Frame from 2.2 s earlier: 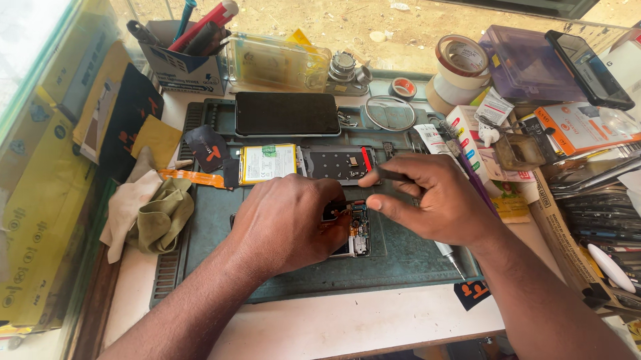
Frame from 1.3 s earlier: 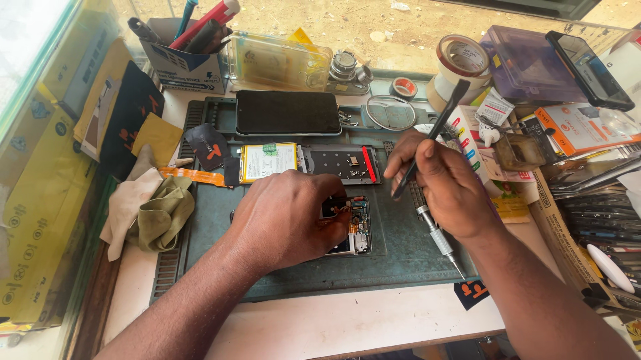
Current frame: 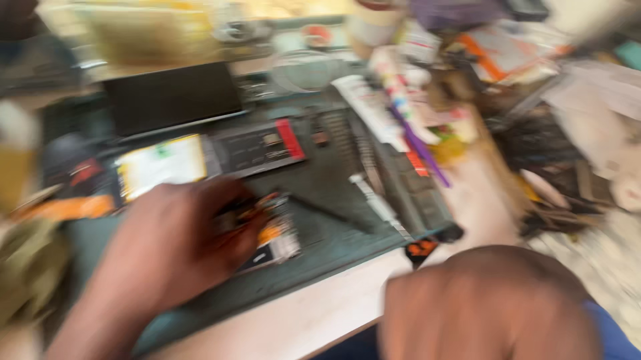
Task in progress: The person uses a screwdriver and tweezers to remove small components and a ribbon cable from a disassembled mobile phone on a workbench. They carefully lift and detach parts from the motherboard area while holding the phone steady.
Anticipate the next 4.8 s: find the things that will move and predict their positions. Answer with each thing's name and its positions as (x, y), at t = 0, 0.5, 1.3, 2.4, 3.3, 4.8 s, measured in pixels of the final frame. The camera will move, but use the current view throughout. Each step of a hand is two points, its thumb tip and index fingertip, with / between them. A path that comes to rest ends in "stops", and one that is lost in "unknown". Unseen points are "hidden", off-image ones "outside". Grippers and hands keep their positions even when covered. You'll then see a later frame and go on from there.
metal tweezers: hidden hidden hidden (397, 172) (351, 220) (359, 243)
opened phone chassis with orange ribbon cable: (255, 245) (240, 257) (232, 266) (232, 277) (232, 291) (231, 298)
left hand: (259, 230)/(250, 213) (260, 236)/(249, 217) (255, 243)/(250, 225) (253, 255)/(250, 236) (255, 271)/(256, 252) (255, 277)/(260, 257)
right hand: outside/(551, 342) (392, 183)/(401, 174) (380, 171)/(382, 148) (404, 181)/(401, 154) (319, 238)/(318, 226) (322, 247)/(328, 245)

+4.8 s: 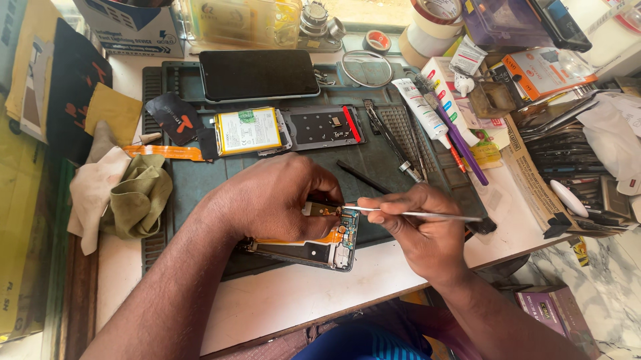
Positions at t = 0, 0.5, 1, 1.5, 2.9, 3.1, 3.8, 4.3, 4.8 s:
metal tweezers: (416, 214) (408, 217) (403, 200) (406, 195) (407, 208) (407, 207) (417, 210) (441, 214) (384, 245)
opened phone chassis with orange ribbon cable: (302, 245) (302, 247) (302, 250) (302, 249) (305, 253) (304, 253) (305, 249) (304, 244) (298, 230)
left hand: (327, 228)/(329, 214) (321, 229)/(325, 214) (326, 235)/(328, 215) (328, 235)/(330, 213) (333, 241)/(331, 219) (333, 240)/(335, 218) (331, 235)/(337, 214) (330, 225)/(332, 211) (323, 207)/(319, 193)
right hand: (381, 215)/(387, 213) (371, 218)/(374, 213) (360, 211)/(369, 206) (361, 209)/(363, 201) (363, 235)/(373, 213) (365, 234)/(375, 214) (383, 222)/(398, 211) (438, 206)/(419, 211) (351, 238)/(358, 221)

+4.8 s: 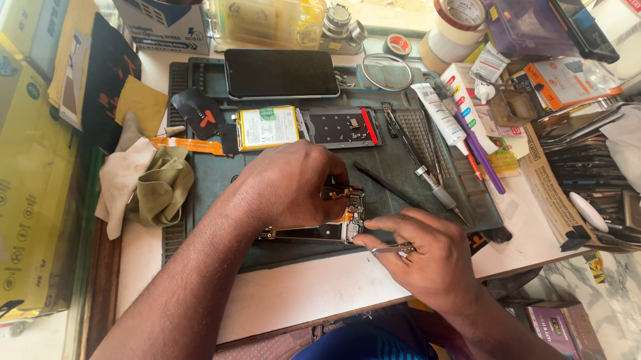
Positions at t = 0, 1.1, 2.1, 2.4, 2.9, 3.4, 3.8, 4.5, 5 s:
metal tweezers: (398, 249) (413, 238) (408, 236) (425, 229) (423, 219) (402, 208) (413, 201) (407, 205) (405, 207)
small teal circuit board: (357, 208) (360, 212) (360, 207) (363, 207) (366, 197) (371, 192) stops
right hand: (364, 241)/(372, 223) (371, 230)/(373, 214) (364, 231)/(366, 222) (374, 230)/(376, 222) (382, 205)/(384, 191) (372, 202)/(370, 189) stops

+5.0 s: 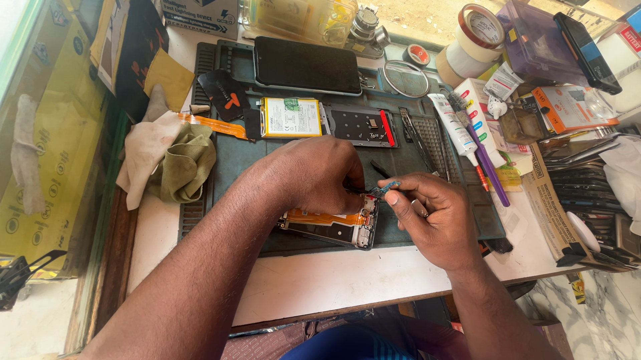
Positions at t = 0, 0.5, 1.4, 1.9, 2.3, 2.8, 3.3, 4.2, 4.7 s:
metal tweezers: (420, 208) (414, 217) (396, 241) (394, 249) (396, 238) (407, 221) (409, 209) (407, 202) (420, 186)
small teal circuit board: (387, 187) (380, 196) (376, 208) (376, 211) (380, 201) (382, 193) (387, 187) (383, 202) (384, 186)
left hand: (353, 209)/(350, 196) (353, 210)/(350, 195) (356, 211)/(349, 198) (355, 213)/(351, 197) (355, 211)/(350, 198) (346, 197)/(361, 187) (343, 191)/(363, 185) (354, 196)/(350, 192) (352, 193)/(344, 191)
right hand: (391, 199)/(385, 186) (380, 208)/(380, 187) (381, 213)/(383, 199) (376, 220)/(383, 207) (380, 209)/(385, 195) (388, 203)/(385, 184) (388, 198)/(386, 182) (384, 190)/(383, 176) (391, 202)/(387, 177)

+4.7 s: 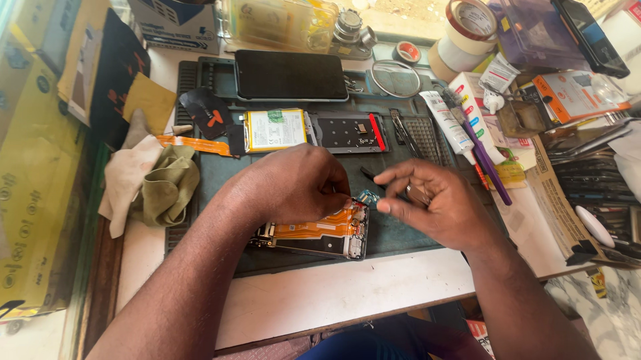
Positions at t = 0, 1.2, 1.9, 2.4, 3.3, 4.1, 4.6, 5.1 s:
metal tweezers: (413, 192) (406, 219) (404, 231) (403, 235) (402, 240) stops
small teal circuit board: (369, 198) (378, 189) stops
right hand: (384, 210)/(378, 184) (376, 211)/(375, 199) (372, 225)/(373, 208) (374, 224)/(374, 209) (376, 224)/(379, 215) stops

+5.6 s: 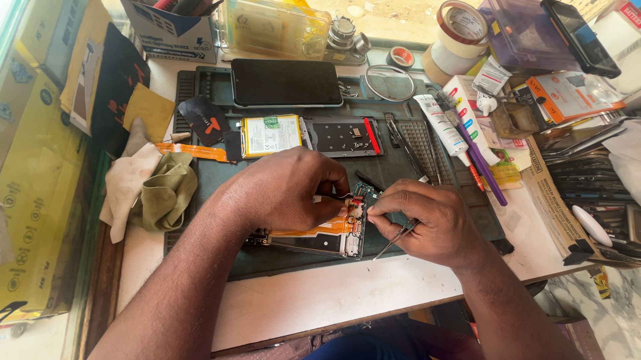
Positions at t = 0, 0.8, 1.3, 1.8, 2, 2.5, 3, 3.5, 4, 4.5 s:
metal tweezers: (398, 237) (405, 222) (403, 220) (407, 221) (409, 222) (410, 230) (406, 248) (404, 241) stops
left hand: (335, 210)/(333, 203) (332, 204)/(334, 198) (337, 203)/(336, 197) (339, 204)/(339, 198) (339, 204)/(339, 199) (340, 203)/(336, 197) (339, 201)/(336, 194) (344, 204)/(335, 194) (337, 194)/(337, 189) (327, 192)/(337, 185)
right hand: (372, 221)/(376, 212) (379, 203)/(384, 187) (377, 206)/(378, 178) (380, 202)/(382, 184) (381, 201)/(383, 186) (380, 205)/(386, 192) (375, 223)/(379, 210) (375, 217)/(380, 205) (378, 219)/(372, 210) (374, 221)/(375, 208)

